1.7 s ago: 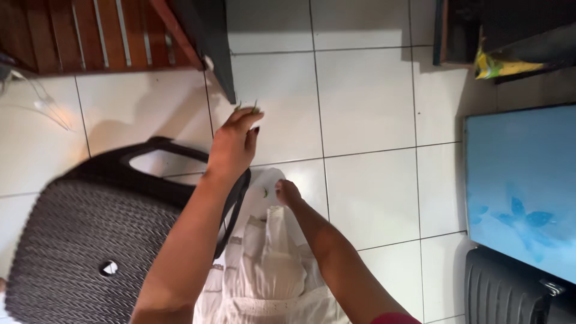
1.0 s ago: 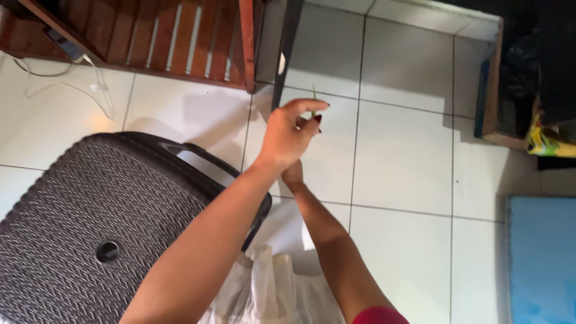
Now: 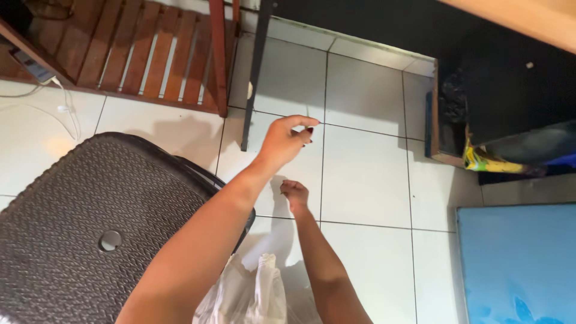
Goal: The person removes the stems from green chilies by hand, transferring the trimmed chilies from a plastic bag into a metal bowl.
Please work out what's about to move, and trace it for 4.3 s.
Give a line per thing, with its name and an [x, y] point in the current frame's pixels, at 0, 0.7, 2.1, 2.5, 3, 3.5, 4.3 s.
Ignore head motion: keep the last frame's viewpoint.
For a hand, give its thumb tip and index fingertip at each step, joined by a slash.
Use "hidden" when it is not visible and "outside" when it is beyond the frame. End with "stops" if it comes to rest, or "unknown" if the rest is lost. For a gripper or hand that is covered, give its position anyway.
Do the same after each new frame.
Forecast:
small bunch of green chilies: [308, 119] [361, 110] hidden hidden hidden hidden hidden
left hand: [310, 134]/[318, 122] [363, 112]/[368, 124] unknown
right hand: [281, 184]/[283, 180] [371, 119]/[372, 110] unknown

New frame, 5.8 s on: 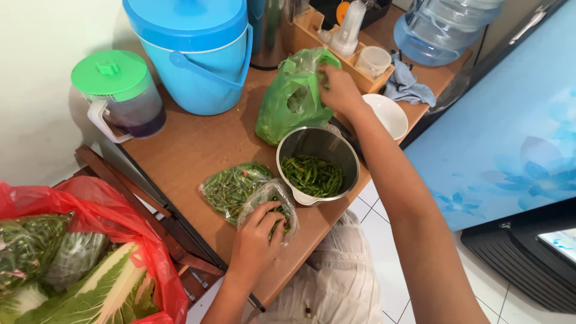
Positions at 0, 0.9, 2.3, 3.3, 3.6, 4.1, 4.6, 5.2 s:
few green chilies: hidden hidden [305, 257] [306, 266] [300, 263] [303, 267] [308, 271] [310, 252]
left hand: [281, 222]/[280, 216] [266, 224]/[267, 215] [293, 250]/[298, 243] [300, 271]/[305, 264] [298, 268]/[299, 263] [299, 273]/[304, 268] [299, 271]/[302, 267] [302, 252]/[303, 248]
right hand: [318, 82]/[318, 65] [313, 189]/[309, 181] [306, 251]/[304, 237] [302, 265]/[313, 255] [310, 265]/[317, 260] [306, 266]/[314, 268] [310, 262]/[313, 269] [323, 248]/[320, 257]

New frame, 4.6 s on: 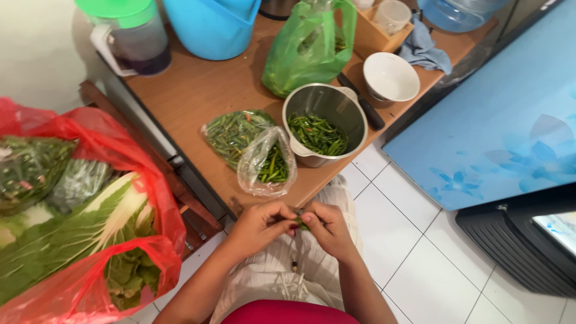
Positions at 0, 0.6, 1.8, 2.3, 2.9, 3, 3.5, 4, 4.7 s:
few green chilies: [301, 223] [304, 205] hidden hidden hidden hidden hidden hidden hidden
single green chili: hidden hidden hidden hidden hidden hidden [282, 198] [281, 185] hidden
left hand: [292, 222]/[294, 219] [296, 204]/[298, 200] [274, 183]/[279, 167] [273, 183]/[279, 171] [272, 181]/[274, 172] [274, 188]/[275, 175] [274, 205]/[278, 213] [276, 190]/[276, 188] [260, 172]/[266, 161]
right hand: [303, 214]/[305, 222] [318, 203]/[313, 212] [326, 141]/[326, 133] [337, 134]/[332, 129] [310, 156]/[309, 148] [295, 180]/[298, 176] [296, 200]/[296, 195] [318, 168]/[319, 169] [324, 84]/[325, 75]

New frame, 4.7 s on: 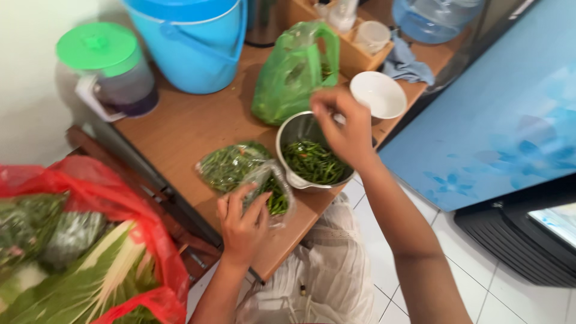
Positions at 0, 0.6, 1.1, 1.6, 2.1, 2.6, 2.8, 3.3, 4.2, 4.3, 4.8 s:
pair of green chilies: hidden hidden hidden [320, 189] [300, 205] [306, 233] [305, 227] [286, 215] [321, 248] [328, 255] [350, 286]
left hand: [261, 204]/[266, 193] [254, 216]/[257, 193] [259, 217]/[263, 208] [295, 207]/[296, 191] [297, 216]/[295, 207] [297, 239]/[300, 234] [295, 232]/[298, 225] [278, 220]/[279, 213] [321, 256]/[322, 248] [329, 262]/[329, 256] [348, 290]/[349, 282]
right hand: [317, 111]/[317, 103] [316, 162]/[313, 153] [334, 161]/[331, 158] [333, 187]/[330, 181] [306, 210]/[311, 206] [312, 233]/[308, 231] [317, 224]/[314, 225] [315, 228]/[311, 230] [336, 260]/[330, 265] [343, 268]/[338, 271] [372, 297]/[365, 300]

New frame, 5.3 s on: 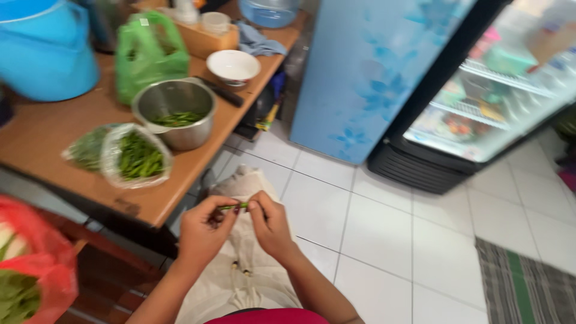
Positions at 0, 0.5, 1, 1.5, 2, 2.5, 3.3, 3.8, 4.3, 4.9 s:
few green chilies: hidden hidden hidden hidden hidden hidden [186, 163] [203, 160] [209, 162] [206, 167]
left hand: [237, 209]/[234, 203] [220, 205]/[223, 200] [170, 176]/[169, 166] [165, 177]/[166, 160] [165, 176]/[163, 161] [163, 176]/[162, 162] [180, 169]/[176, 155] [187, 175]/[190, 171] [207, 171]/[203, 157] [209, 173]/[218, 168]
right hand: [251, 202]/[251, 209] [235, 193]/[235, 205] [221, 76]/[223, 89] [177, 35]/[176, 25] [211, 119]/[196, 118] [210, 123]/[201, 121] [189, 155]/[184, 152] [222, 152]/[226, 148] [219, 166]/[226, 162] [210, 173]/[211, 171]

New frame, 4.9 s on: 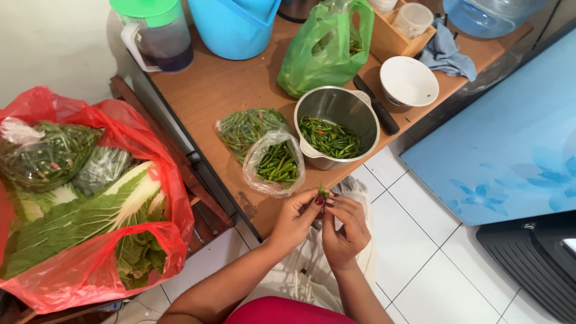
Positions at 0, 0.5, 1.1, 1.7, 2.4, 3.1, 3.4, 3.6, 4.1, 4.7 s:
few green chilies: [323, 193] [319, 223] [330, 232] hidden hidden hidden hidden hidden hidden hidden
red and green chili pair: hidden hidden hidden hidden hidden [330, 119] [331, 108] [309, 155] [305, 169] [309, 190]
left hand: [321, 198]/[331, 196] [316, 228]/[320, 226] [317, 230]/[323, 227] [286, 183]/[294, 172] [285, 187]/[291, 175] [285, 190]/[291, 177] [285, 186]/[292, 176] [287, 178]/[287, 159] [295, 177]/[298, 165] [299, 189]/[307, 184]
right hand: [326, 205]/[331, 207] [326, 220]/[329, 227] [341, 222]/[335, 233] [386, 31]/[394, 45] [327, 144]/[319, 128] [335, 127]/[330, 123] [333, 118]/[325, 118] [320, 156]/[313, 155] [315, 171]/[309, 172] [321, 195]/[320, 193]

